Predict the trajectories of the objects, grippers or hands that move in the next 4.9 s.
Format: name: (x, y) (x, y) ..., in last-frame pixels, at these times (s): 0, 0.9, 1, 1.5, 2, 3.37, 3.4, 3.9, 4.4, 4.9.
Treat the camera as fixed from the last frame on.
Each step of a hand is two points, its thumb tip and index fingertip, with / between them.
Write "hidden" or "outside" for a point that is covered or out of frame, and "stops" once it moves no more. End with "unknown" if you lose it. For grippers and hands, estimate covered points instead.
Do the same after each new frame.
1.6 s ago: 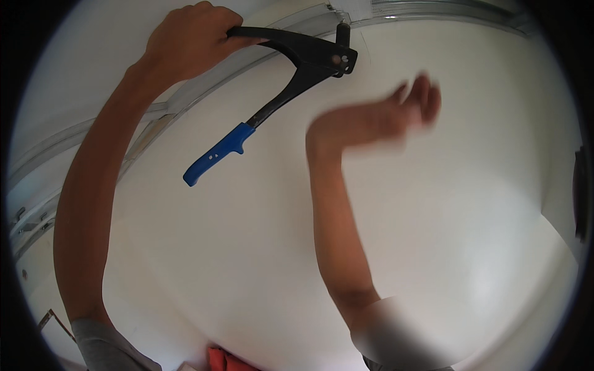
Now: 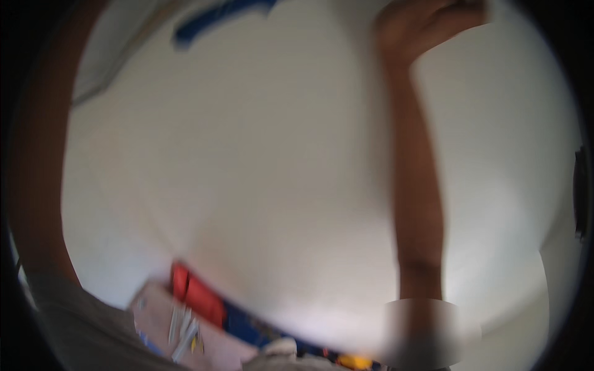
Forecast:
black hand riveter with blue grips: (223, 14) outside outside outside outside outside outside outside outside outside
left hand: outside outside outside outside outside (221, 28)/outside (217, 39)/outside outside outside unknown
right hand: outside outside outside outside (499, 13)/(516, 41) outside outside outside outside outside

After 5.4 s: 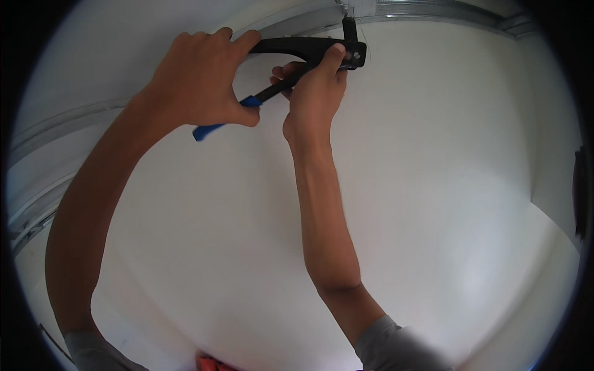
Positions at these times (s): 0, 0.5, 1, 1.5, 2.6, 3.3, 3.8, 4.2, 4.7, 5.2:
black hand riveter with blue grips: (311, 54) (303, 40) (277, 26) (265, 103) (250, 182) (251, 173) (253, 146) (280, 192) (345, 341) outside
left hand: (234, 114)/(241, 45) (242, 91)/(238, 19) outside outside/(270, 4) outside outside unknown
right hand: (340, 46)/(310, 53) (330, 17)/(297, 20) (303, 3)/(273, 5) (286, 62)/(259, 74) (291, 203)/(289, 205) (293, 201)/(293, 200) (266, 190)/(275, 188) (266, 194)/(268, 202) (343, 343)/(345, 345) outside

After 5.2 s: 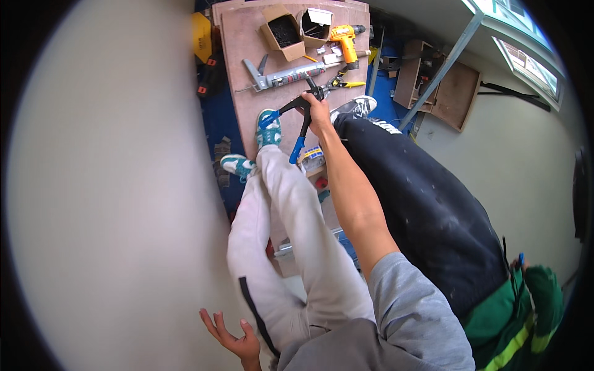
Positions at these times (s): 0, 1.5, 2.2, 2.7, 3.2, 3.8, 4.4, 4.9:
orange cordless drill: (345, 40) (371, 79) hidden hidden hidden hidden hidden hidden
left hand: (238, 323)/(212, 314) (175, 265)/(159, 253) unknown
right hand: (303, 93)/(302, 94) (349, 94)/(354, 92) unknown

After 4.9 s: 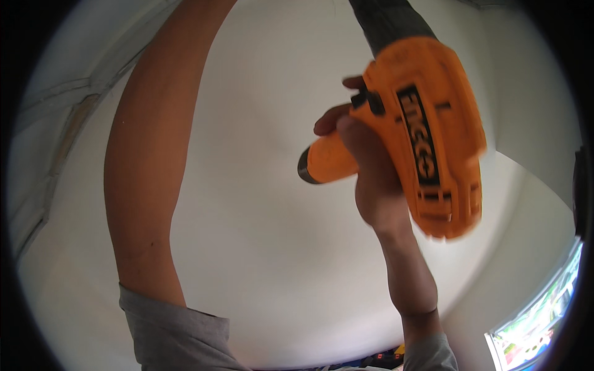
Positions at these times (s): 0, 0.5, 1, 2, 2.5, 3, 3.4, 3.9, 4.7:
orange cordless drill: (413, 116) (393, 201) (398, 154) (379, 130) (387, 137) (382, 122) (366, 108) (365, 107) hidden
left hand: outside (289, 18)/outside (315, 9)/outside (307, 4)/outside outside (336, 2)/outside (332, 3)/outside (335, 2)/outside (330, 4)/outside
right hand: (345, 124)/(352, 86) (334, 204)/(333, 177) (339, 156)/(340, 136) (326, 132)/(329, 118) (342, 128)/(339, 114) (341, 111)/(341, 99) (330, 97)/(328, 89) (329, 95)/(327, 87) unknown

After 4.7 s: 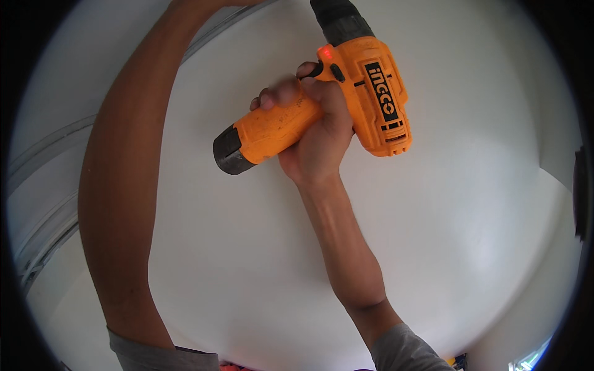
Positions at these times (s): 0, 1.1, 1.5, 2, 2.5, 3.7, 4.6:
orange cordless drill: hidden (362, 88) (367, 89) (359, 88) (350, 84) (345, 83) (342, 79)

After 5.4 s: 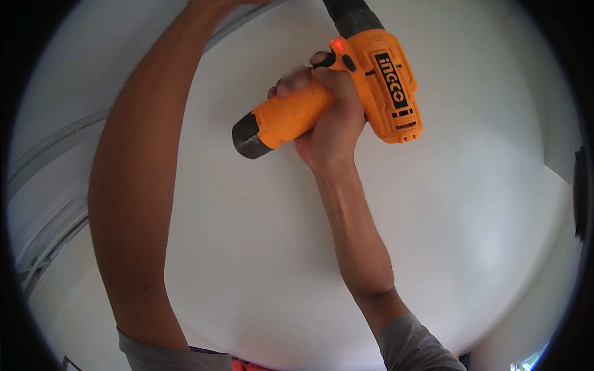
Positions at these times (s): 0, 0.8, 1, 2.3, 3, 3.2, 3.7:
orange cordless drill: (368, 76) (365, 75) (361, 77) (415, 228) (392, 294) (377, 325) outside
left hand: outside outside outside outside outside (315, 163)/(297, 79) (225, 282)/(208, 257)
right hand: (322, 71)/(315, 62) (320, 71)/(316, 64) (316, 73)/(313, 66) (390, 244)/(377, 212) (369, 310)/(353, 300) (354, 332)/(347, 327) outside

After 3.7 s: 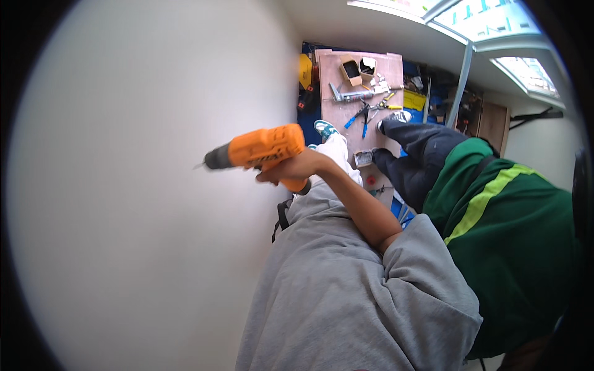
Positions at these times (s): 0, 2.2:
teal cordless drill: (376, 192) (367, 225)
right hand: (263, 181)/(258, 173) (360, 225)/(366, 230)

